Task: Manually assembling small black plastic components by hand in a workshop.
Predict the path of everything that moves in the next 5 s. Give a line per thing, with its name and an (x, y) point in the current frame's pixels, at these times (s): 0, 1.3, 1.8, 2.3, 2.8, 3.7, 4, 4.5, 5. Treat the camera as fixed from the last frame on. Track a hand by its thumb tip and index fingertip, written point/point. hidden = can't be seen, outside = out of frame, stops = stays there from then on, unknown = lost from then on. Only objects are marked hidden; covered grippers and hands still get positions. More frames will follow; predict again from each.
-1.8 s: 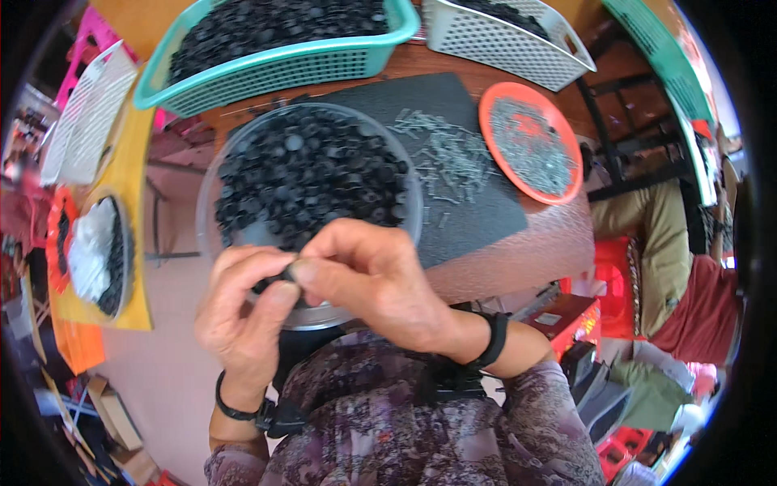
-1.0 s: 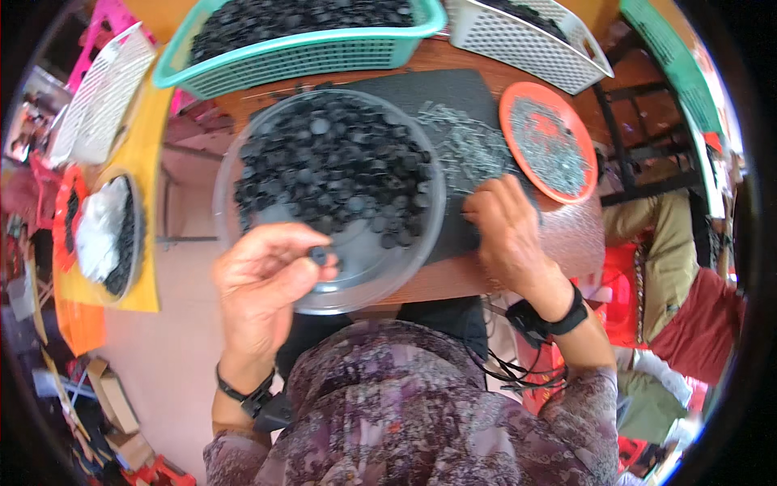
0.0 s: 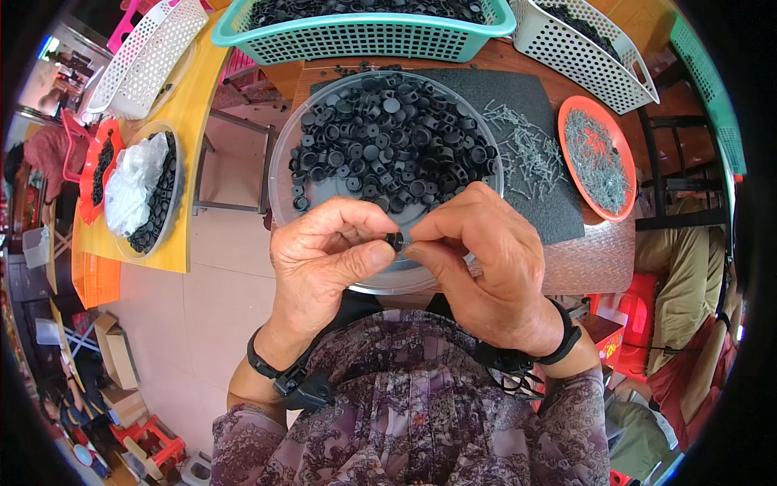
small black plastic disc: (395, 241) (340, 219) (372, 221) (389, 231) (391, 228) (393, 230) (394, 230) hidden hidden
black plastic cap: hidden hidden (394, 222) (415, 215) (409, 221) (406, 221) (405, 224) (400, 226) (402, 229)
small metal pin: (406, 242) (352, 218) (382, 222) (403, 229) hidden hidden hidden hidden hidden
left hand: (390, 252)/(385, 222) (337, 224)/(329, 205) (368, 227)/(361, 206) (387, 243)/(377, 217) (398, 245)/(380, 217) (400, 240)/(384, 220) (409, 243)/(390, 210) (406, 246)/(390, 210) (412, 251)/(396, 217)
right hand: (421, 245)/(429, 233) (402, 240)/(395, 233) (404, 241)/(399, 209) (426, 224)/(419, 192) (420, 231)/(413, 196) (417, 235)/(413, 200) (417, 231)/(415, 207) (417, 226)/(409, 211) (418, 228)/(411, 216)

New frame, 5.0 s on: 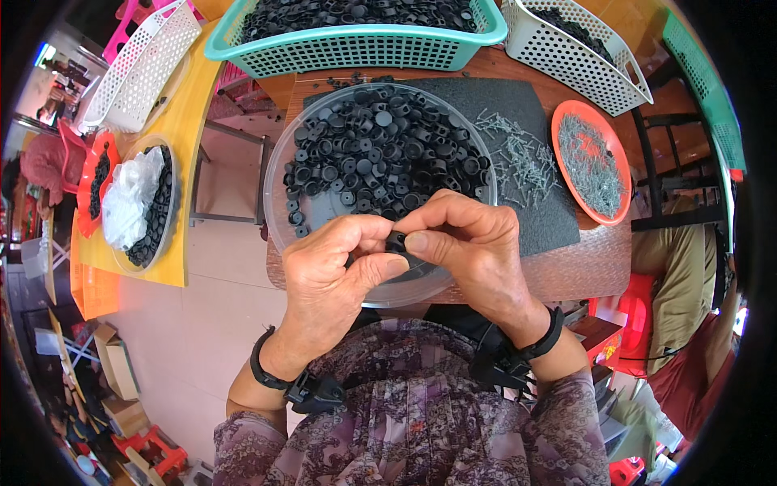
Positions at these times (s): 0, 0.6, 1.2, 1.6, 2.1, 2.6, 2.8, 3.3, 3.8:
black plastic cap: (396, 243) (397, 249) (396, 255) (399, 264) (400, 255) hidden hidden hidden hidden
left hand: (406, 264)/(389, 231) (412, 266)/(386, 243) (413, 278)/(384, 247) (419, 285)/(386, 257) (399, 268)/(389, 251) (372, 273)/(373, 247) (382, 274)/(386, 255) (387, 265)/(384, 242) (389, 265)/(385, 239)
right hand: (411, 242)/(404, 230) (411, 249)/(407, 239) (410, 253)/(408, 239) (414, 258)/(413, 246) (404, 272)/(403, 242) (597, 26)/(598, 10) (568, 61)/(564, 43) (522, 216)/(524, 201) (504, 216)/(507, 208)

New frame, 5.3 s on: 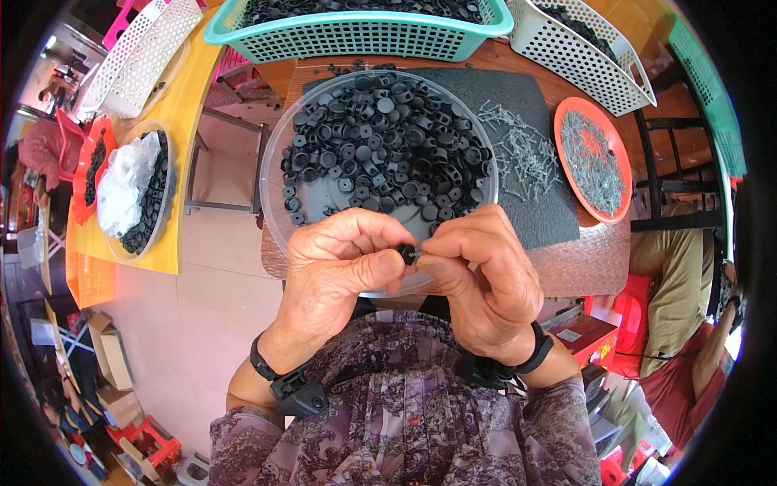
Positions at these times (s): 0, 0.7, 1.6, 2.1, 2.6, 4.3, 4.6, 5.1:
small black plastic disc: (407, 254) (382, 244) (366, 221) (360, 222) (367, 224) (387, 228) stops
small metal pin: (418, 254) (396, 246) (378, 221) (372, 222) (380, 224) hidden hidden hidden
left hand: (401, 257)/(404, 235) (383, 248)/(381, 234) (365, 226)/(360, 211) (357, 227)/(352, 209) (362, 231)/(359, 211) (392, 240)/(380, 216) (398, 237)/(383, 214) (397, 235)/(382, 219)
right hand: (425, 261)/(438, 246) (436, 254)/(425, 228) (422, 214)/(425, 203) (416, 220)/(416, 206) (401, 240)/(399, 210) (419, 222)/(403, 198) unknown

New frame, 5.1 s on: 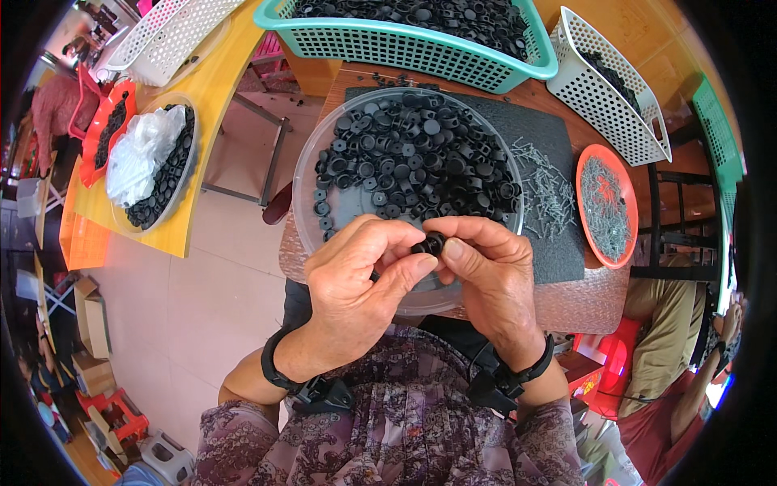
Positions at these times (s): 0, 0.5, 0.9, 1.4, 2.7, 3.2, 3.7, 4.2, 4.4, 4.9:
left hand: (428, 256)/(417, 238) (431, 256)/(420, 238) (433, 267)/(423, 229) (440, 276)/(428, 242) (392, 235)/(384, 207) (357, 253)/(360, 238) (402, 263)/(407, 243) (421, 257)/(424, 254) (422, 258)/(426, 251) (401, 69)/(400, 65)
right hand: (448, 247)/(437, 222) (446, 247)/(438, 222) (442, 249)/(439, 229) (444, 256)/(442, 246) (570, 162)/(559, 163) (630, 94)/(633, 80) (562, 202)/(564, 190) (538, 236)/(547, 226) (532, 240)/(539, 228) (518, 244)/(523, 234)

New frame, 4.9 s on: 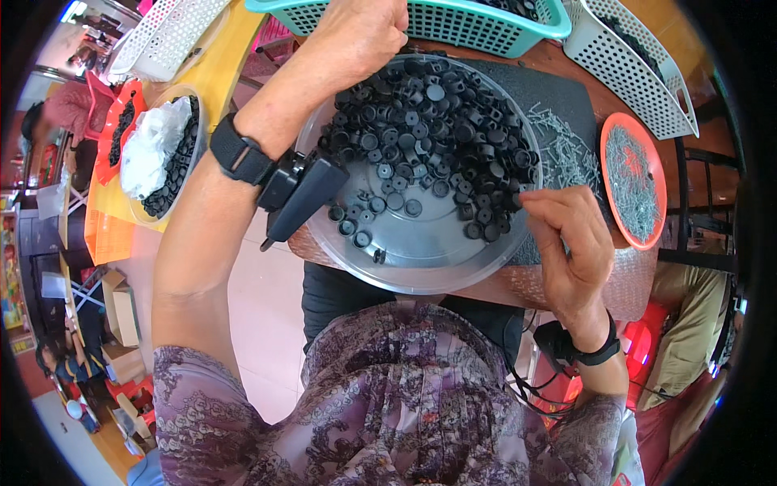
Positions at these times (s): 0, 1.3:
left hand: (399, 36)/(399, 32) (391, 262)/(393, 250)
right hand: (536, 218)/(540, 208) (574, 225)/(581, 214)

